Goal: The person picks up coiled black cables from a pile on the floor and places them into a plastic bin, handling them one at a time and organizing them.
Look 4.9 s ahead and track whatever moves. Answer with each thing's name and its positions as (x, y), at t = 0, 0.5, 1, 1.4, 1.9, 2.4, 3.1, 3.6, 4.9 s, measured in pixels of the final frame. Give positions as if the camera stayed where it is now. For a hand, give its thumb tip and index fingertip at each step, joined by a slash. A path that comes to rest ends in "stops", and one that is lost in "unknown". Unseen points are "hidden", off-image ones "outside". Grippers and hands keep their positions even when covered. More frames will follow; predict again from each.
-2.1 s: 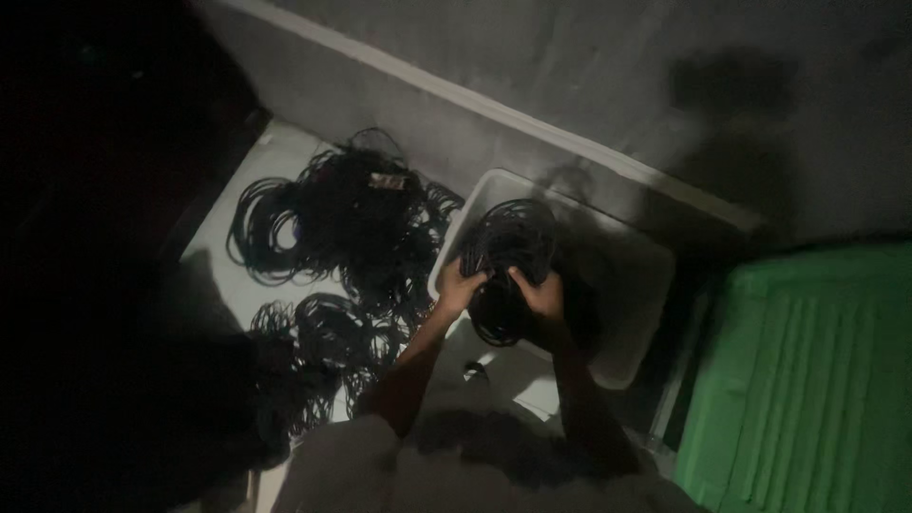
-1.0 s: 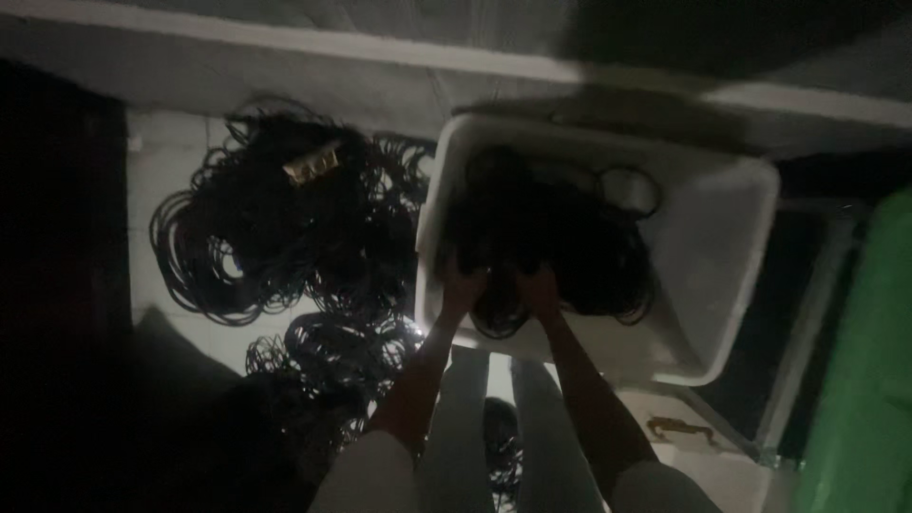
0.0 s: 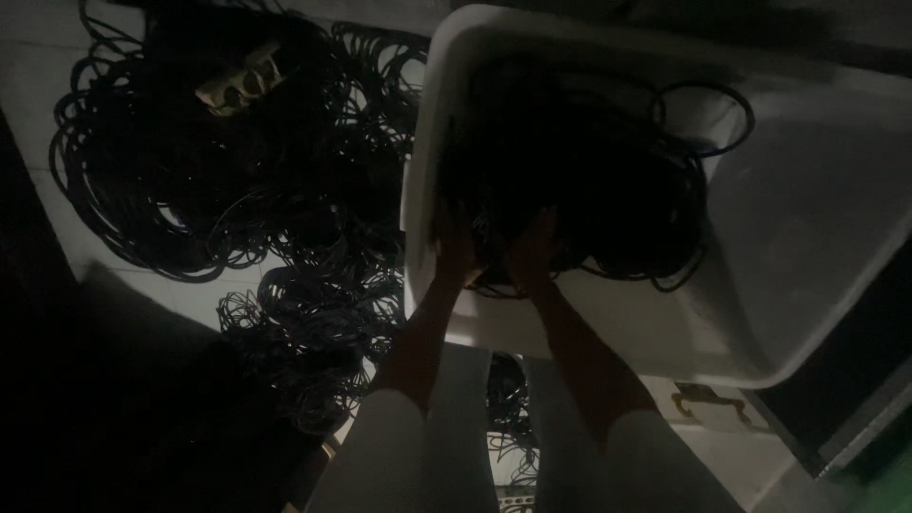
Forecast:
coiled black cable: (496, 228) (496, 232) (499, 218) (496, 220) (489, 226) (489, 281) hidden hidden hidden
left hand: (487, 233)/(444, 199) (498, 256)/(457, 202) (496, 230)/(443, 195) (502, 245)/(454, 195) (465, 231)/(453, 205) (484, 374)/(454, 317) outside outside outside
right hand: (496, 236)/(540, 208) (497, 243)/(535, 209) (519, 245)/(564, 237) (516, 239)/(545, 244) (505, 239)/(539, 231) (500, 331)/(528, 290) outside outside outside

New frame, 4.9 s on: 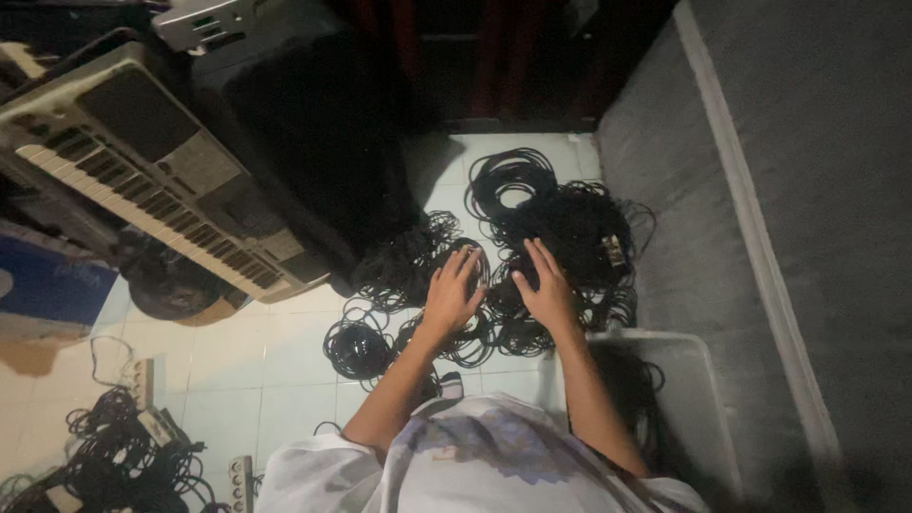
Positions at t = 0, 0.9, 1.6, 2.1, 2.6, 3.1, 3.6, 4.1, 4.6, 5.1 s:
coiled black cable with silver plugs: hidden hidden (442, 344) (442, 344) (432, 345) (433, 351) (426, 339) (423, 329) (440, 365) (445, 364)
left hand: (484, 288)/(478, 249) (425, 296)/(403, 265) (391, 320)/(370, 295) (394, 313)/(380, 289) (410, 326)/(401, 306) (411, 321)/(409, 312) (411, 315)/(408, 305) (429, 340)/(426, 321) (422, 395)/(423, 351) (447, 407)/(426, 360)
right hand: (515, 274)/(528, 240) (454, 282)/(458, 245) (400, 299)/(400, 271) (404, 297)/(403, 276) (414, 319)/(414, 301) (418, 324)/(425, 320) (406, 307)/(405, 313) (399, 294)/(396, 301) (395, 344)/(388, 354) (385, 351)/(380, 363)

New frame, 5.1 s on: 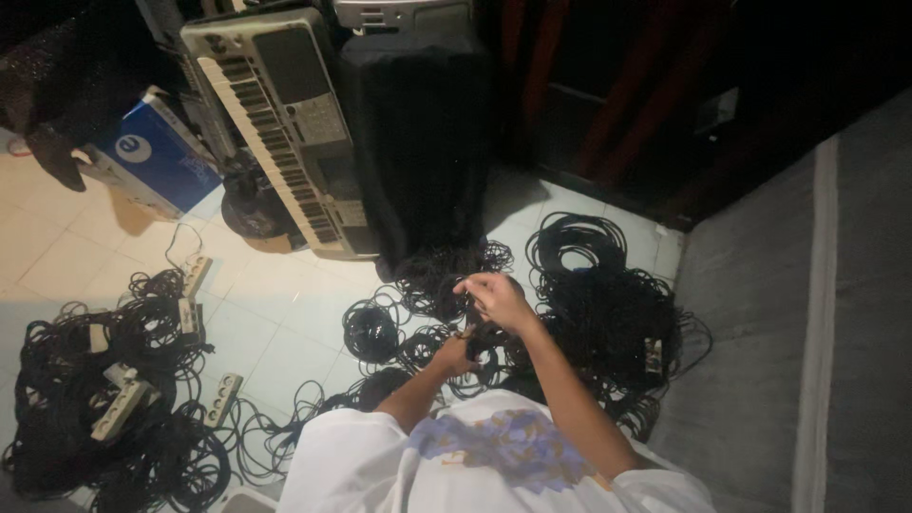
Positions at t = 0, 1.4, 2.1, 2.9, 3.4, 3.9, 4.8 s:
coiled black cable with silver plugs: (483, 335) (467, 308) (458, 296) (466, 285) (466, 276) (481, 282) (459, 271)
left hand: (481, 368)/(474, 321) (453, 295)/(451, 295) (460, 290)/(444, 276) (468, 283)/(448, 262) (478, 277)/(476, 263) (475, 273)/(485, 276) (479, 262)/(467, 264)
right hand: (468, 282)/(457, 292) (528, 264)/(512, 265) (557, 267)/(548, 263) (511, 291)/(510, 289) (483, 321)/(487, 310) (484, 312)/(487, 295) (516, 276)/(512, 272)

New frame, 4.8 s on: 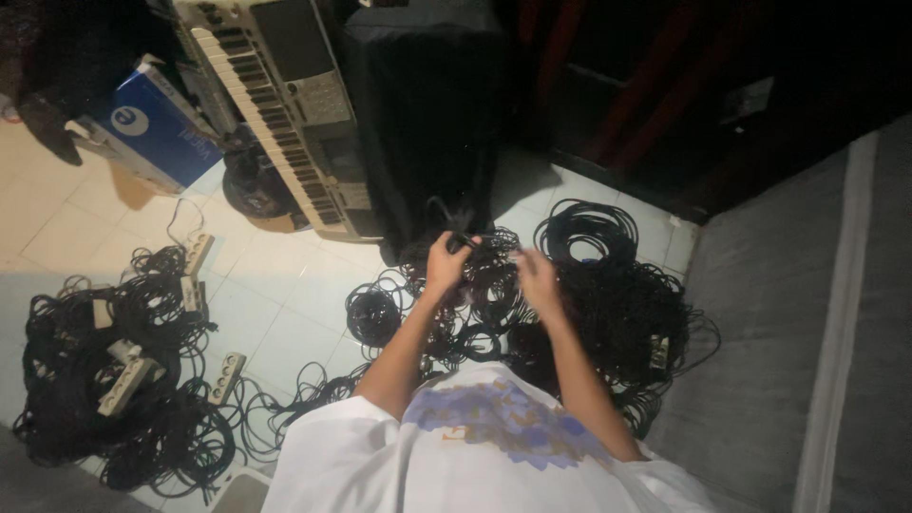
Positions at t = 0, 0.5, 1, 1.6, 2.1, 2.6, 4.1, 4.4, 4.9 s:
coiled black cable with silver plugs: (457, 254) (473, 264) (481, 256) (469, 254) (495, 267) (498, 269) (489, 270) stops
left hand: (479, 243)/(467, 245) (481, 255)/(476, 258) (489, 226)/(490, 226) (497, 261)/(500, 244) (467, 239)/(445, 200) (476, 265)/(483, 262) (467, 244)/(475, 239) (453, 268)/(457, 251) (456, 277)/(453, 272)
right hand: (516, 259)/(512, 254) (518, 253)/(519, 249) (468, 295)/(490, 246) (485, 294)/(489, 277) (522, 271)/(521, 275) (533, 269)/(529, 280) (519, 260)/(523, 271) (519, 266)/(524, 277) (526, 259)/(530, 273)

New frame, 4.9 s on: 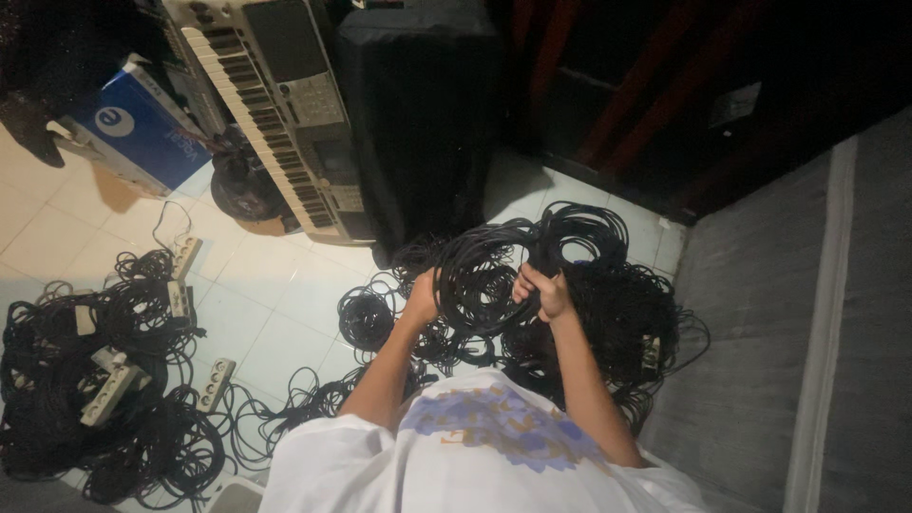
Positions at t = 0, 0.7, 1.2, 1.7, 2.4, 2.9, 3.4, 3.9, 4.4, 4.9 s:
coiled black cable with silver plugs: (487, 278) (494, 241) (493, 244) (484, 257) (503, 267) (504, 282) (494, 281) (490, 288) (498, 271) (495, 268)
left hand: (455, 285)/(453, 280) (469, 297)/(473, 283) (461, 281)/(458, 263) (484, 293)/(489, 273) (466, 317)/(461, 313) (469, 318)/(462, 304) (484, 252)/(490, 243) (501, 269)/(489, 259) (459, 273)/(439, 264) (439, 268)/(489, 280)
right hand: (525, 266)/(529, 280) (539, 241)/(536, 263) (537, 246)/(532, 273) (529, 253)/(527, 279) (535, 255)/(536, 266) (529, 266)/(539, 258) (512, 279)/(516, 280) (499, 293)/(500, 289) (527, 269)/(523, 273) (520, 274)/(522, 282)

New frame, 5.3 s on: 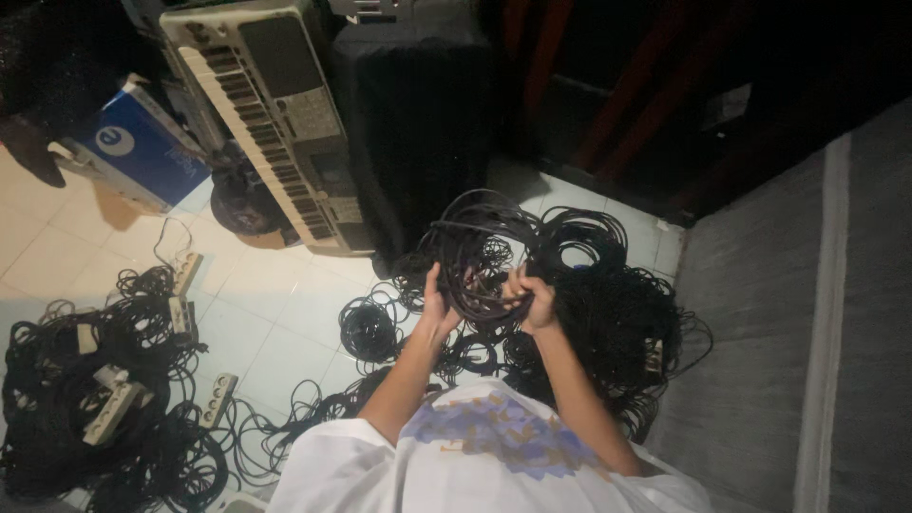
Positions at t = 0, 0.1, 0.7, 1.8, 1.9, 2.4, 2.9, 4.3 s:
coiled black cable with silver plugs: (487, 264) (486, 266) (488, 264) (482, 275) (484, 273) (489, 257) (506, 265) (503, 259)
left hand: (433, 261)/(472, 260) (442, 258)/(479, 258) (469, 279)/(473, 270) (434, 252)/(476, 254) (438, 248)/(485, 257) (467, 267)/(489, 263) (487, 292)/(485, 298) (486, 313)/(501, 313)
right hand: (523, 276)/(525, 285) (531, 275)/(531, 283) (525, 272)/(528, 285) (511, 292)/(513, 297) (512, 287)/(514, 296) (518, 269)/(520, 285) (508, 277)/(506, 273) (520, 267)/(514, 279)

